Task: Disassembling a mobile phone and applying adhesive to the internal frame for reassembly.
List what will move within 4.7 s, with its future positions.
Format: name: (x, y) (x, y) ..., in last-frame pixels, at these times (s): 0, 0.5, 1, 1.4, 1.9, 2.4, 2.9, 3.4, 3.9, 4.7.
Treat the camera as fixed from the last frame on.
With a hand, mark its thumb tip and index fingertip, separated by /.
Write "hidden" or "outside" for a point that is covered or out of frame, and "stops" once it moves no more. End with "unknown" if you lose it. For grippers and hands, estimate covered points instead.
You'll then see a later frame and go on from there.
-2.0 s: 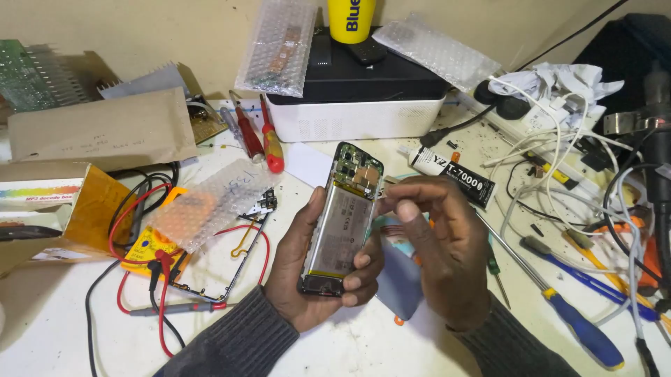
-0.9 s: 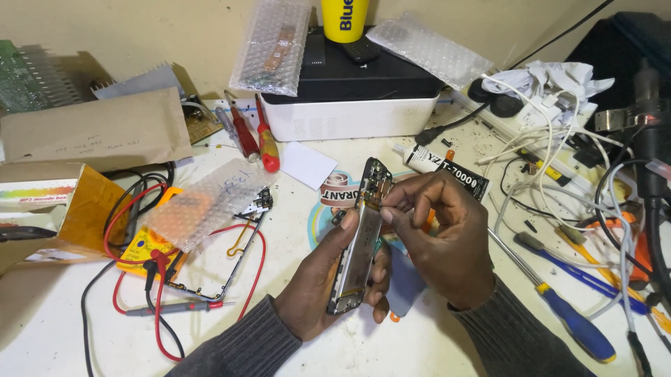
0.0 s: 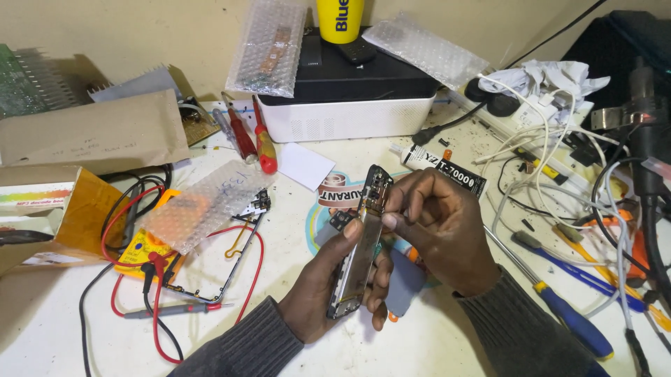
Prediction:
phone internal frame: (359, 242) (350, 234) (350, 234) (352, 235) (357, 240) (360, 245) (359, 243) (363, 245) (350, 234) (344, 227)
silver phone battery: (360, 254) (350, 247) (350, 247) (349, 247) (356, 254) (360, 258) (356, 263) (352, 255) (348, 248) (342, 240)
left hand: (355, 222)/(388, 263) (342, 211)/(388, 229) (338, 211)/(393, 228) (338, 211)/(395, 227) (351, 218)/(398, 237) (366, 224)/(404, 242) (369, 220)/(404, 229) (377, 226)/(396, 245) (350, 208)/(395, 232) (334, 204)/(395, 219)
right hand: (385, 218)/(419, 217) (379, 216)/(379, 190) (383, 211)/(393, 206) (385, 208)/(403, 210) (384, 210)/(415, 234) (400, 212)/(424, 249) (405, 221)/(408, 243) (399, 231)/(398, 239) (393, 215)/(418, 246) (385, 213)/(401, 205)

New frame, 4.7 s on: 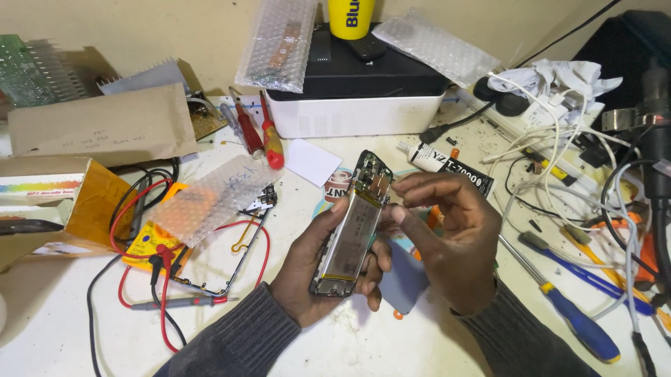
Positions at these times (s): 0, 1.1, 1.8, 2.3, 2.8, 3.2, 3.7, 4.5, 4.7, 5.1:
phone internal frame: (351, 224) (338, 220) (340, 220) (310, 202) (334, 200) (333, 199) (333, 206) (290, 185) (271, 175) (253, 162)
silver phone battery: (350, 237) (396, 207) (431, 212) (427, 220) stops
phone display panel: hidden hidden hidden (302, 197) (340, 196) (338, 197) (342, 214) (327, 231) (323, 242) (336, 242)
left hand: (343, 201)/(403, 217) (322, 187)/(391, 197) (325, 189)/(390, 205) (332, 183)/(298, 185) (319, 187)/(317, 177) (336, 198)/(319, 183) (346, 201)/(330, 173) (298, 175)/(288, 147) (279, 163)/(271, 141) (257, 149)/(247, 130)
right hand: (393, 211)/(411, 202) (447, 176)/(461, 178) (444, 175)/(446, 178) (340, 247)/(333, 215) (344, 242)/(352, 193) (350, 252)/(339, 203) (349, 258)/(329, 220) (346, 273)/(309, 226) (348, 274)/(305, 243) (337, 269)/(317, 229)

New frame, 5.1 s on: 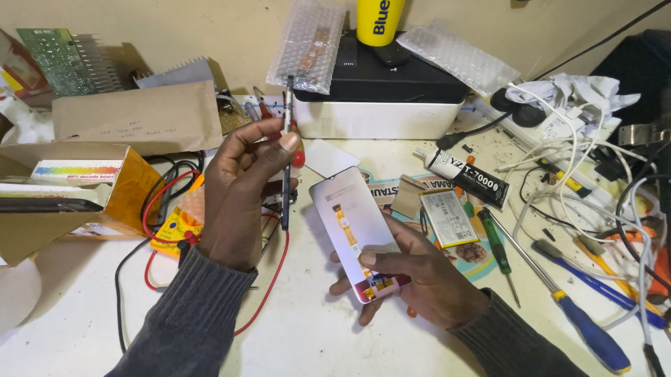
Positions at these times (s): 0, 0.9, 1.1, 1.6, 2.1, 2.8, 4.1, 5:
phone internal frame: (287, 154) (379, 212) (395, 243) (390, 247) (394, 245) (325, 185) (269, 165) (292, 178)
phone display panel: (360, 235) (467, 170) (476, 168) (481, 182) (470, 190) (419, 216) (355, 229) (350, 224)
left hand: (293, 142)/(283, 124) (394, 238)/(370, 181) (399, 277)/(397, 205) (393, 279)/(397, 213) (398, 277)/(399, 210) (346, 201)/(299, 148) (286, 161)/(234, 126) (304, 172)/(257, 135)
right hand: (361, 260)/(340, 222) (469, 182)/(469, 161) (478, 182)/(481, 163) (476, 191)/(485, 165) (471, 189)/(468, 170) (417, 249)/(429, 210) (356, 260)/(377, 239) (354, 254)/(357, 220)

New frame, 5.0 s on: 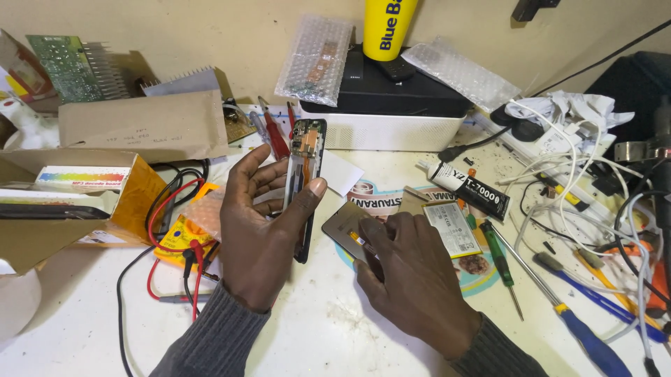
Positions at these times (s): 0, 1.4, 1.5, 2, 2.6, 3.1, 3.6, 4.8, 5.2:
phone internal frame: (304, 188) (327, 200) (334, 207) (355, 224) (362, 247) (372, 258) stops
phone display panel: (356, 235) (373, 182) (381, 180) stops
black and white T-7000 glue tube: (469, 190) (469, 190) (469, 190) (469, 190) (469, 190) (473, 185) (413, 227) (431, 216) (502, 171)
small white glue cap: (421, 164) (421, 164) (421, 164) (421, 164) (421, 164) (435, 159) (346, 206) hidden hidden
left hand: (318, 183)/(269, 145) (309, 182)/(329, 171) (309, 184)/(349, 175) (324, 199)/(375, 192) (342, 202)/(384, 213) (374, 238)/(367, 221) (356, 213)/(368, 194) (335, 204)/(330, 256) (334, 226)/(317, 220)
right hand: (360, 265)/(364, 230) (374, 204)/(369, 165) (379, 203)/(374, 160) (425, 192)/(417, 173) (454, 189)/(459, 179) (465, 202)/(481, 180) (427, 253)/(419, 219) (437, 236)/(448, 205) (517, 185)/(529, 182)

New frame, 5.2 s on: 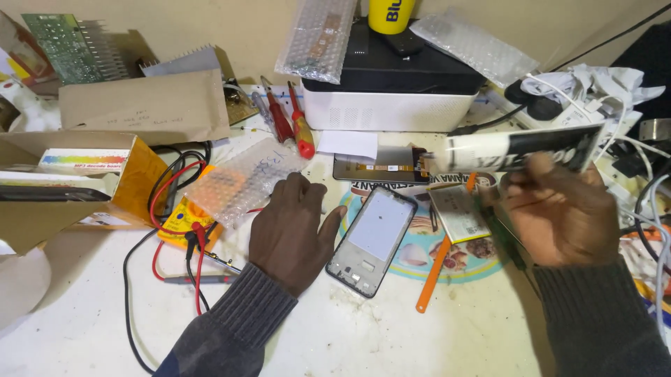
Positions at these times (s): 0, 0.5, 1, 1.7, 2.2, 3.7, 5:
phone internal frame: (372, 241) (380, 236) (363, 206) (349, 187) (373, 238) (384, 230) (384, 230)
black and white T-7000 glue tube: (516, 152) (507, 163) (527, 183) (473, 214) (486, 210) (342, 227) (336, 222)
crumpled white tissue sheet: (600, 89) (600, 89) (600, 89) (600, 89) (600, 89) (611, 79) (609, 99)
left hand: (338, 209)/(320, 203) (394, 269)/(354, 212) (354, 201)/(343, 193) (360, 205)/(344, 173) (380, 245)/(370, 210) (370, 207)/(367, 192) (365, 202)/(362, 189)
right hand: (532, 167)/(545, 164) (517, 167)/(494, 141) (511, 187)/(475, 191) (462, 211)/(430, 210) (475, 206)/(427, 208) (634, 85)/(641, 48) (656, 44)/(660, 51)

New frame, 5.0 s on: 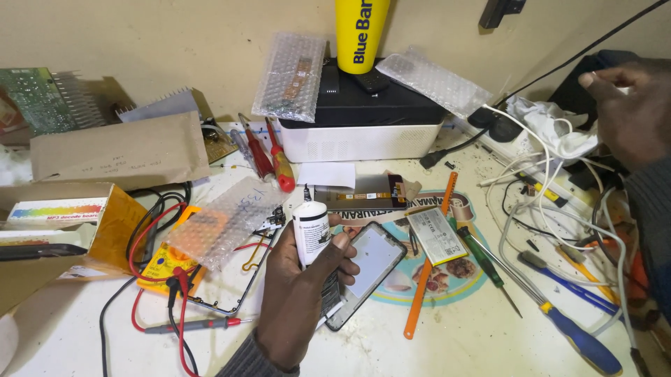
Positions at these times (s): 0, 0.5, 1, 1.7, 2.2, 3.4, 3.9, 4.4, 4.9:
black and white T-7000 glue tube: (318, 257) (317, 255) (365, 262) (367, 271) (389, 280) (377, 280) (384, 283) (387, 285) (396, 295)
crumpled white tissue sheet: (556, 120) (572, 127) (600, 138) (608, 131) stops
small scrap of white tissue: hidden hidden (626, 109) (417, 233) (426, 246) (439, 235) (420, 248) (420, 247) (425, 258)
left hand: (343, 236)/(340, 223) (345, 237)/(340, 225) (380, 261)/(368, 230) (398, 272)/(381, 236) (416, 285)/(417, 240) (417, 287)/(410, 270) (421, 286)/(421, 274) (414, 292)/(387, 243) (423, 290)/(427, 257)

